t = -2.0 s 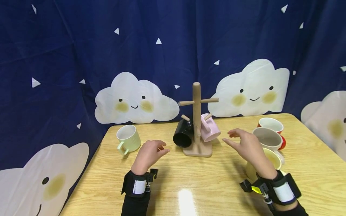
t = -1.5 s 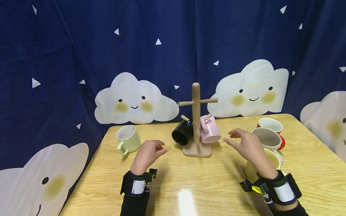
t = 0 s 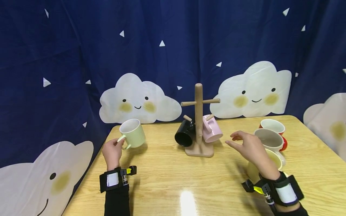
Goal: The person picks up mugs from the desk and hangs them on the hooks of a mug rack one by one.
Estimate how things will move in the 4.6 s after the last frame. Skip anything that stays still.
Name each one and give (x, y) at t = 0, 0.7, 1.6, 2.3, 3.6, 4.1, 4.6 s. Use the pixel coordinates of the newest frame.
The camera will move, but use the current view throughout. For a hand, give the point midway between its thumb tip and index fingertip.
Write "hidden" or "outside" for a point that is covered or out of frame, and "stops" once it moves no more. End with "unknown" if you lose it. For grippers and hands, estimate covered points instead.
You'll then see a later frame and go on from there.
light green ribbed mug: (132, 134) (157, 134) (209, 159) (207, 158) (214, 147) (215, 144) (215, 144)
left hand: (124, 140) (145, 138) (192, 153) (189, 152) (166, 138) (161, 134) (162, 134)
right hand: (230, 139) (232, 139) (231, 138) (208, 146) (215, 143) (218, 140) (219, 139)

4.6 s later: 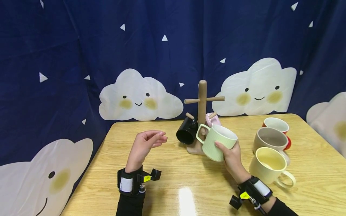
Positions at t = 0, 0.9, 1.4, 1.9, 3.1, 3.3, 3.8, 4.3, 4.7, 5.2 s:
light green ribbed mug: (219, 143) (212, 143) stops
left hand: (165, 133) (168, 134) (169, 135) (169, 135) (168, 144) stops
right hand: (222, 138) (217, 140) (222, 139) (229, 133) (241, 138) (243, 138) (251, 136) unknown

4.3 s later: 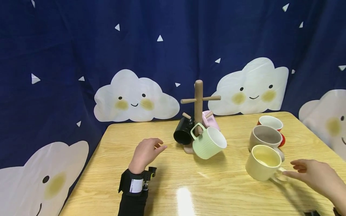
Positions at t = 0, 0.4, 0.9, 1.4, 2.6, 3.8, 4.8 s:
pale yellow mug: (264, 163) (265, 162) (265, 156) (233, 146) (194, 156) (188, 154) (172, 133)
left hand: (166, 146) (167, 146) (167, 145) (169, 145) (177, 131) (190, 142) (169, 123)

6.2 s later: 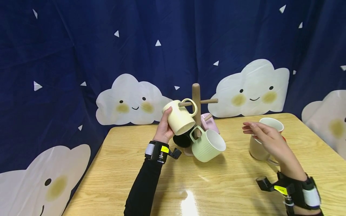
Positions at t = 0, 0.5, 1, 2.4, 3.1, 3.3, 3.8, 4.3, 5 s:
left hand: (176, 107) (176, 108) (178, 108) (158, 127) (168, 144) (167, 145) (170, 147) (171, 147) (174, 149)
right hand: (248, 124) (244, 126) (242, 127) (237, 133) (237, 133) (236, 123) (199, 84) (194, 92) (195, 92)

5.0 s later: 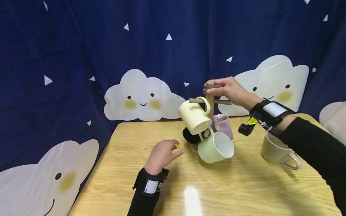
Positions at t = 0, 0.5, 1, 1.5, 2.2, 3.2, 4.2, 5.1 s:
light green ribbed mug: (216, 148) (207, 148) (197, 149) stops
pale yellow mug: (195, 116) (195, 110) (195, 111) (199, 110) stops
gray-beige mug: (276, 148) (276, 148) (276, 148) (276, 148) (276, 148) (284, 147) (259, 150) (216, 173)
left hand: (183, 148) (185, 149) (186, 149) (185, 150) (179, 146) (181, 147) (180, 146) (206, 147)
right hand: (207, 90) (209, 88) (208, 90) (241, 90) (293, 130) (294, 160) (288, 154) (246, 168)

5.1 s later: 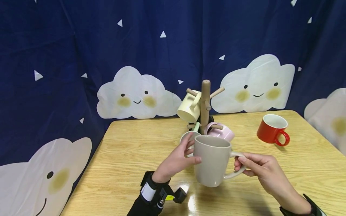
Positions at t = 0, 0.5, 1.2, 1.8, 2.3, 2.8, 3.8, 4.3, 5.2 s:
gray-beige mug: (212, 160) (207, 161) (189, 146) (190, 126) (193, 123) (196, 123) (198, 123) stops
left hand: (200, 142) (211, 149) (189, 136) (186, 119) (188, 114) (192, 115) (189, 120) (188, 120) (162, 138)
right hand: (238, 160) (233, 159) (276, 128) (281, 127) (275, 128) (270, 131) (263, 134) stops

